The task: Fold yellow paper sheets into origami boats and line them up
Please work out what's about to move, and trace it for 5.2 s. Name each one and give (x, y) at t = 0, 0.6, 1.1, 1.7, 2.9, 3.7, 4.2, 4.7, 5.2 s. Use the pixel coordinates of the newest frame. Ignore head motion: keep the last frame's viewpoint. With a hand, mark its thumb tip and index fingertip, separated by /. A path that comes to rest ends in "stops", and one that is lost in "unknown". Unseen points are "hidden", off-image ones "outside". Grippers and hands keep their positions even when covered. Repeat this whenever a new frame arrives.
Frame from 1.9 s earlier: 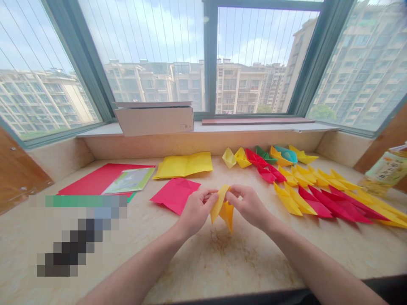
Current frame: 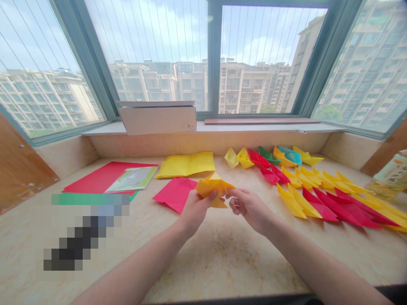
left hand: (219, 190)/(222, 190) (216, 187)/(221, 188) (220, 193)/(222, 192) (223, 198)/(222, 201) (222, 192)/(222, 197) (223, 195)/(223, 197) (215, 189)/(215, 200) (215, 186)/(218, 198) (214, 185)/(215, 199)
right hand: (227, 191)/(225, 195) (229, 197)/(228, 203) (220, 206)/(230, 214) (222, 214)/(232, 220) (221, 199)/(220, 199) (223, 195)/(222, 188) (225, 198)/(224, 181) (232, 192)/(226, 186) (234, 193)/(230, 196)

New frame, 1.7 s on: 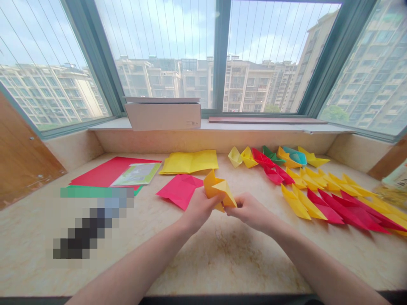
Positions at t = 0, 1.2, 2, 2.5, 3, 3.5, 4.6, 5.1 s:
left hand: (228, 195)/(226, 199) (226, 189)/(226, 194) (227, 192)/(227, 195) (219, 186)/(219, 197) (220, 184)/(221, 195) (218, 182)/(219, 196) (217, 181)/(218, 193) (218, 195)/(220, 202)
right hand: (226, 211)/(236, 218) (226, 196)/(223, 197) (227, 192)/(225, 186) (229, 196)/(228, 179) (237, 190)/(230, 183) (238, 191)/(234, 194) (229, 194)/(227, 195) (240, 211)/(225, 206)

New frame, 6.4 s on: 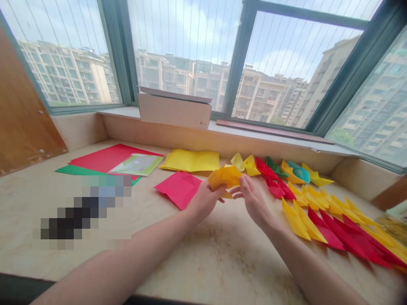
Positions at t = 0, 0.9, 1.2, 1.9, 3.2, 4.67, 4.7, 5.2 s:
yellow folded paper boat: (225, 179) (224, 194) (220, 192) (228, 195) (219, 191) (228, 195) (228, 195) (232, 195)
left hand: (227, 186)/(228, 183) (231, 194)/(232, 195) (224, 192)/(227, 192) (228, 192)/(227, 200) (222, 186)/(222, 190) (220, 194)/(223, 184) (219, 195)/(223, 184) (224, 194)/(229, 183)
right hand: (239, 178)/(232, 173) (230, 193)/(227, 186) (230, 194)/(229, 179) (230, 199)/(225, 189) (228, 198)/(224, 181) (241, 195)/(236, 180) (242, 195)/(236, 180) (243, 188)/(245, 183)

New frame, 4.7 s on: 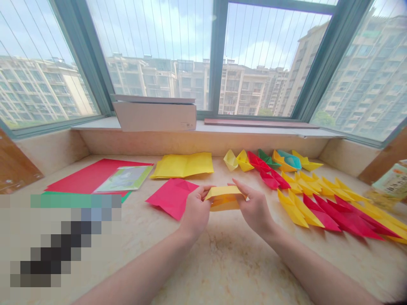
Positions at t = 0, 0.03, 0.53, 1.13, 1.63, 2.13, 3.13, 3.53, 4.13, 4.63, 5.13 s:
yellow folded paper boat: (225, 197) (225, 197) (228, 197) (230, 195) (226, 191) (226, 188) (234, 222) (235, 223) (237, 228) stops
left hand: (216, 197)/(218, 187) (216, 199)/(218, 187) (220, 198)/(223, 184) (226, 199)/(227, 185) (221, 193)/(221, 182) (221, 195)/(219, 185) (224, 196)/(226, 202) (224, 196)/(226, 202) (226, 199)/(228, 204) (229, 199)/(231, 208) (229, 201)/(232, 211)
right hand: (238, 195)/(231, 180) (238, 195)/(231, 180) (239, 188)/(240, 182) (240, 187)/(239, 187) (235, 186)/(230, 182) (238, 183)/(237, 168) (228, 195)/(225, 189) (227, 195)/(224, 191) (227, 196)/(225, 197) stops

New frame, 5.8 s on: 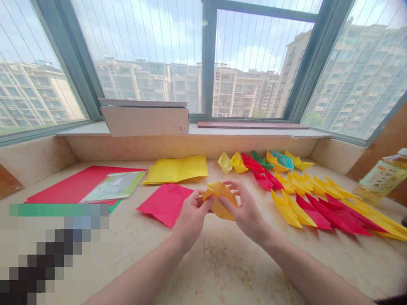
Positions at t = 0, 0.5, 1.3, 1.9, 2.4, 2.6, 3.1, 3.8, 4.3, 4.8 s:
yellow folded paper boat: (221, 199) (216, 205) (222, 200) (219, 188) (217, 188) (215, 191) (216, 194) (209, 199) (211, 195) (215, 193)
left hand: (215, 195)/(215, 196) (216, 197)/(217, 199) (213, 196)/(219, 192) (213, 195)/(203, 176) (217, 199)/(216, 189) (210, 193)/(213, 187) (216, 197)/(215, 192) (203, 189)/(211, 190) (210, 194)/(211, 184) (210, 195)/(212, 184)
right hand: (221, 197)/(223, 183) (215, 213)/(207, 197) (221, 199)/(209, 196) (231, 190)/(217, 196) (221, 198)/(217, 196) (221, 199)/(214, 196) (221, 198)/(216, 193) (225, 210)/(208, 200) (222, 211)/(208, 196) (222, 198)/(219, 189)

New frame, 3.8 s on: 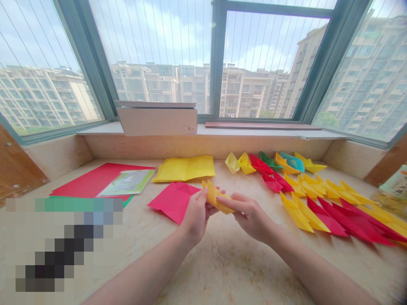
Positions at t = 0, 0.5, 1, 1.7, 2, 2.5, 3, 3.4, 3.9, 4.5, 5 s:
left hand: (211, 187)/(219, 189) (219, 192)/(219, 183) (219, 193)/(221, 183) (224, 196)/(216, 180) (224, 196)/(213, 179) (224, 198)/(216, 183) (224, 200)/(219, 185) (224, 199)/(219, 185) (226, 200)/(222, 189) (228, 201)/(224, 195) (226, 199)/(226, 195)
right hand: (233, 209)/(216, 199) (230, 210)/(217, 195) (230, 197)/(227, 188) (233, 195)/(229, 189) (236, 194)/(233, 191) (233, 199)/(229, 196) (231, 200)/(228, 198) (230, 199)/(229, 197) (231, 198)/(229, 199) (232, 195)/(232, 196) (232, 194)/(232, 190)

